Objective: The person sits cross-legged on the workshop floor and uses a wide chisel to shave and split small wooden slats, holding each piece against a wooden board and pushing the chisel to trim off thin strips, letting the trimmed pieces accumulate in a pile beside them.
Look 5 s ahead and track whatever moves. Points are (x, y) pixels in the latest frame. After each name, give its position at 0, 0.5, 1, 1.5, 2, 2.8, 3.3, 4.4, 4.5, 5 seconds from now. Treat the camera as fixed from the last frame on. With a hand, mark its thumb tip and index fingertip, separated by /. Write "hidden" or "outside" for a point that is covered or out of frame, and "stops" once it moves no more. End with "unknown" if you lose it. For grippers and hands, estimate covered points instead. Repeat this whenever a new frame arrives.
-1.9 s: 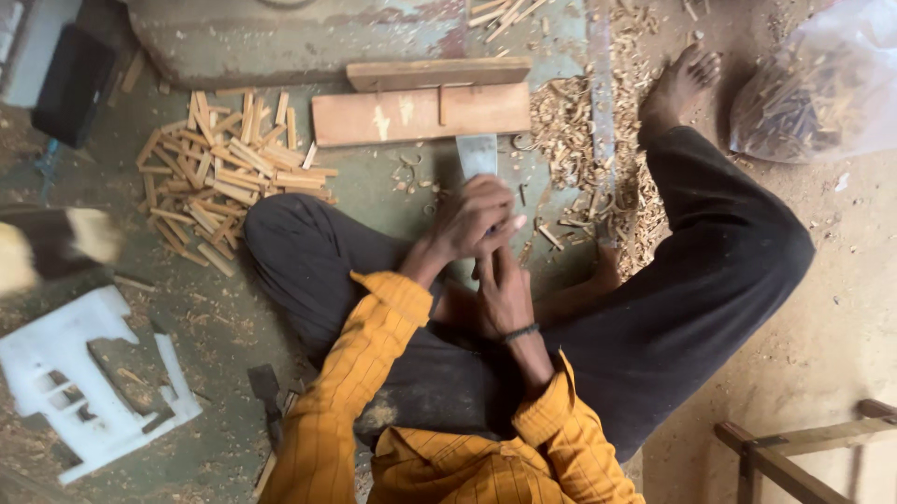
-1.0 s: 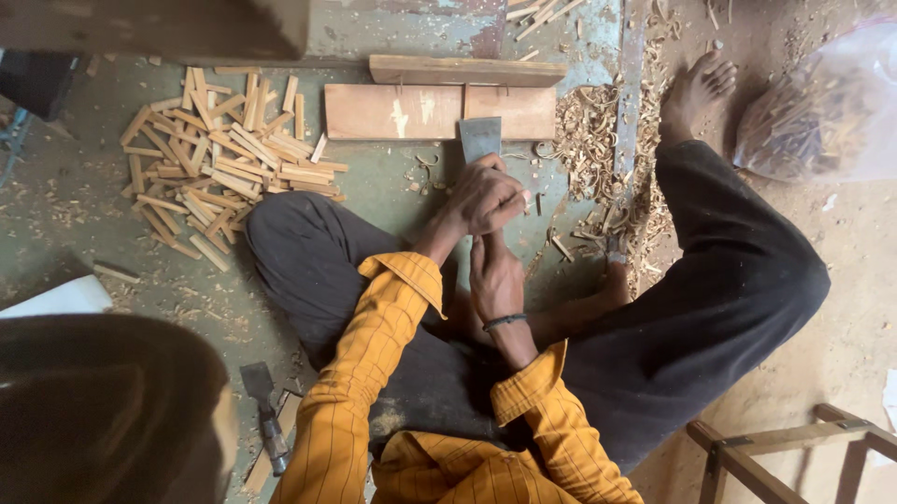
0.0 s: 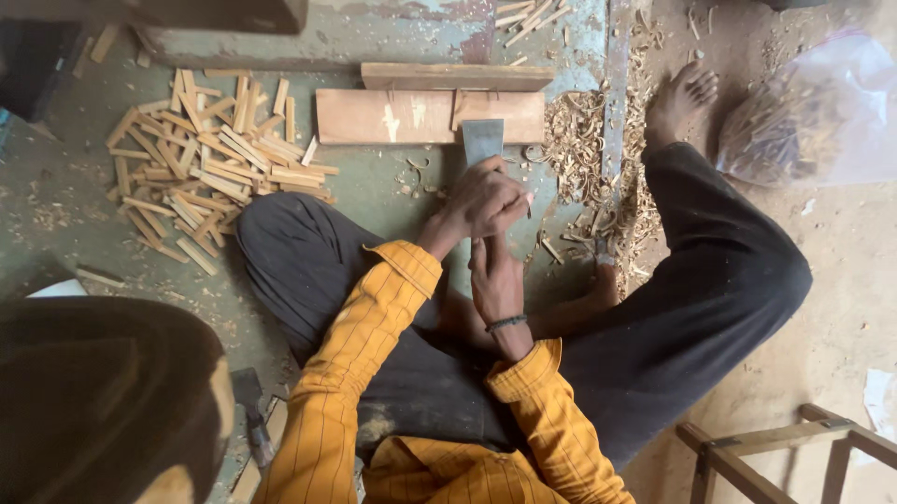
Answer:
wide chisel with blue-banded handle: (485, 158) (472, 126) (478, 159) (467, 123) (546, 214) (542, 236) (534, 233) (493, 194) (493, 190) (481, 179)
left hand: (528, 199)/(499, 212) (510, 170)/(486, 179) (520, 199)/(499, 216) (510, 159)/(483, 175) (442, 145)/(446, 152) (472, 118)/(473, 113) (464, 135)/(466, 110) (455, 144)/(456, 135) (456, 146)/(457, 136) (438, 165)/(453, 135)
right hand: (477, 239)/(483, 224) (460, 205)/(464, 190) (467, 240)/(474, 220) (453, 206)/(463, 187) (538, 270)/(546, 233) (537, 283)/(557, 241) (531, 282)/(550, 243) (489, 238)/(511, 198) (489, 235)/(512, 195) (479, 225)/(499, 185)

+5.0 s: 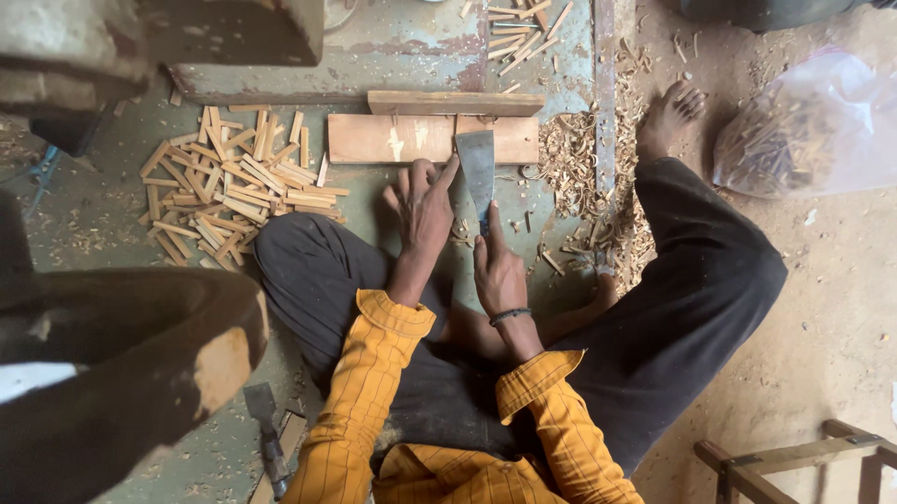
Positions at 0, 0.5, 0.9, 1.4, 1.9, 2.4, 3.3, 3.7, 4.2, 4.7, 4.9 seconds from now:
wide chisel with blue-banded handle: (481, 196) (477, 194) (469, 178) (613, 245) (650, 241) (653, 242) (631, 226) (630, 228) (627, 238) (625, 226) (624, 228)
small wooden slat: (455, 130) (455, 130) (455, 132) (454, 134) (487, 111) hidden hidden hidden hidden hidden hidden
small wooden slat: hidden hidden hidden hidden hidden hidden hidden (420, 132) (468, 140) (471, 125) (445, 126)
left hand: (441, 185)/(454, 157) (432, 187)/(452, 158) (430, 185)/(451, 160) (457, 149)/(445, 127) (473, 128)/(477, 114) (268, 122)/(248, 118) (245, 128)/(243, 128) (423, 135)/(422, 133) (474, 139)/(474, 133) (476, 134)/(477, 128) (458, 134)/(446, 118)
right hand: (480, 239)/(498, 202) (472, 237)/(494, 198) (459, 215)/(484, 181) (617, 306)/(622, 260) (643, 301)/(655, 252) (645, 307)/(653, 255) (625, 291)/(633, 244) (621, 299)/(630, 246) (619, 306)/(628, 251) (614, 300)/(626, 244) (612, 297)/(628, 241)

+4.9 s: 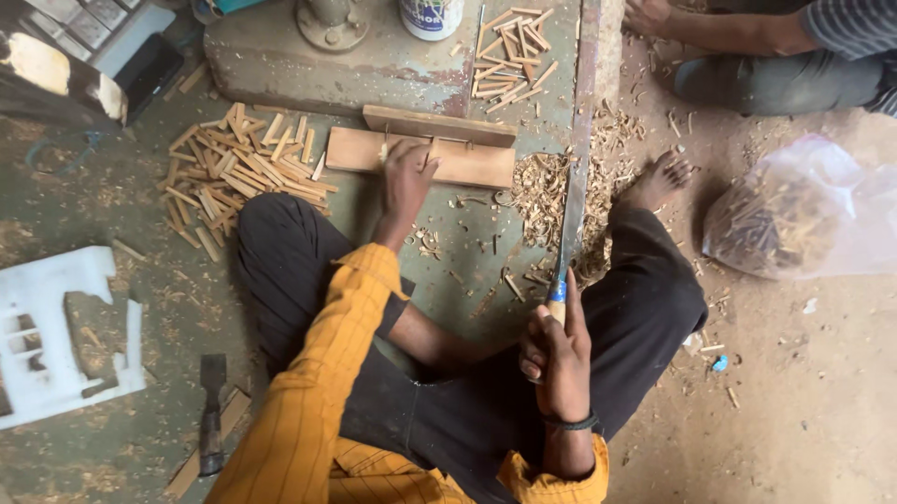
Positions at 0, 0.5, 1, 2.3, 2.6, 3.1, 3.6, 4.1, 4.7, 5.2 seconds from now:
wide chisel with blue-banded handle: (563, 252) (552, 252) (527, 249) (468, 240) (458, 238) (454, 235) (449, 233) (447, 228) (448, 204) (451, 229)
left hand: (440, 160)/(431, 144) (422, 180)/(416, 152) (434, 178)/(427, 158) (431, 180)/(433, 158) (418, 200)/(424, 183) (417, 218)/(431, 181) (417, 227)/(430, 181) stops
right hand: (541, 315)/(570, 268) (530, 308)/(560, 267) (503, 297)/(533, 265) (451, 282)/(482, 251) (445, 279)/(476, 248) (443, 277)/(469, 243) (440, 276)/(464, 243) (438, 273)/(461, 239) (437, 250)/(462, 220) (442, 266)/(465, 235)

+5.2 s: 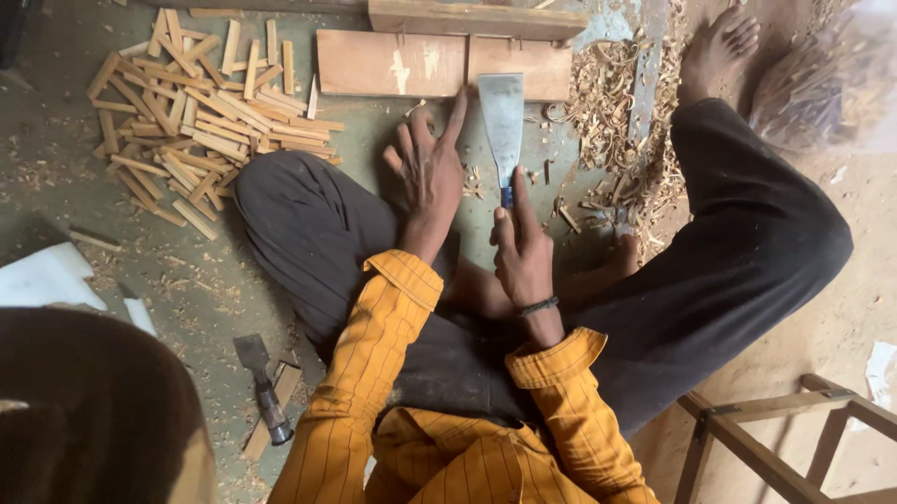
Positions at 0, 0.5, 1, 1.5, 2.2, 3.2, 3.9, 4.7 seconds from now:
wide chisel with blue-banded handle: (505, 160) (495, 163) (494, 159) (488, 138) (558, 192) (490, 139) (491, 139) (486, 125)
left hand: (441, 149)/(461, 91) (440, 154)/(460, 96) (439, 155)/(460, 97) (436, 157)/(459, 96) (458, 119)/(463, 82) (529, 188)/(521, 194) (539, 194)/(514, 208) (528, 176)/(501, 194)
right hand: (498, 208)/(522, 165) (492, 215)/(515, 169) (491, 213)/(513, 169) (484, 193)/(512, 149) (556, 248)/(568, 207) (488, 227)/(496, 205) (489, 226)/(491, 220) (482, 216)/(487, 214)

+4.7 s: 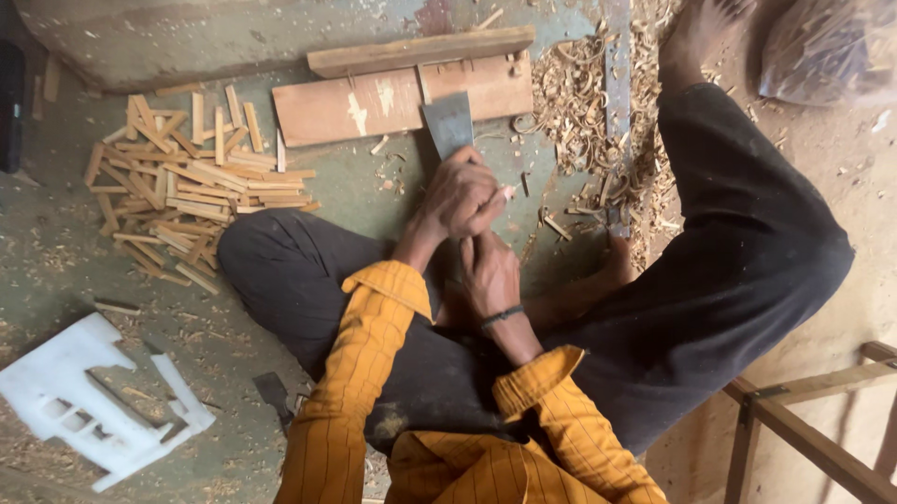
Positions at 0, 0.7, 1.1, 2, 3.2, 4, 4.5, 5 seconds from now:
wide chisel with blue-banded handle: (455, 146) (450, 123) (455, 159) (442, 114) (685, 235) (648, 225) (527, 201) (473, 179)
left hand: (504, 193)/(481, 213) (503, 173)/(469, 197) (511, 211)/(482, 227) (496, 161)/(470, 179) (416, 89)/(397, 57) (421, 91)/(416, 89) (428, 124)/(404, 108) (422, 129)/(392, 107)
right hand: (465, 238)/(471, 233) (458, 218)/(456, 216) (466, 246)/(469, 243) (448, 205)/(454, 189) (653, 312)/(641, 261) (620, 297)/(628, 251) (521, 259)/(533, 220) (475, 230)/(497, 182)

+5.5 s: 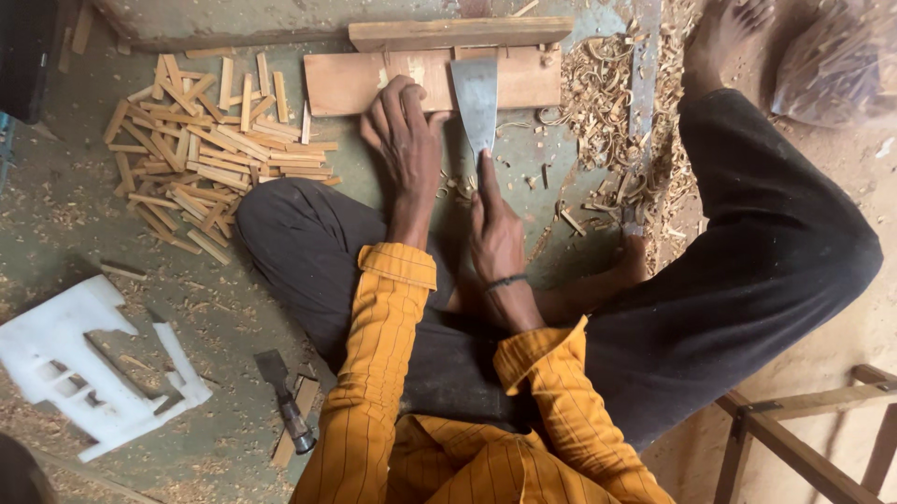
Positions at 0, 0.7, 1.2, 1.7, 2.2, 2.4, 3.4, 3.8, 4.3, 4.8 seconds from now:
wide chisel with blue-banded handle: (481, 140) (477, 152) (476, 133) (480, 165) (471, 130) (506, 162) (541, 208) (540, 208) (520, 193) (483, 154)
left hand: (447, 115)/(420, 90) (446, 119)/(421, 95) (440, 114)/(420, 91) (446, 115)/(421, 92) (445, 115)/(421, 93) (452, 117)/(428, 94) (439, 91)/(441, 73) (452, 69)/(450, 50) (449, 96)/(453, 79) (474, 147)/(479, 123)
right hand: (475, 197)/(491, 152) (475, 210)/(487, 161) (475, 184)/(497, 140) (480, 218)/(498, 170) (470, 180)/(493, 136) (504, 221)/(521, 180) (535, 266)/(552, 219) (531, 263)/(553, 218) (514, 240)/(541, 195) (477, 209)/(495, 165)

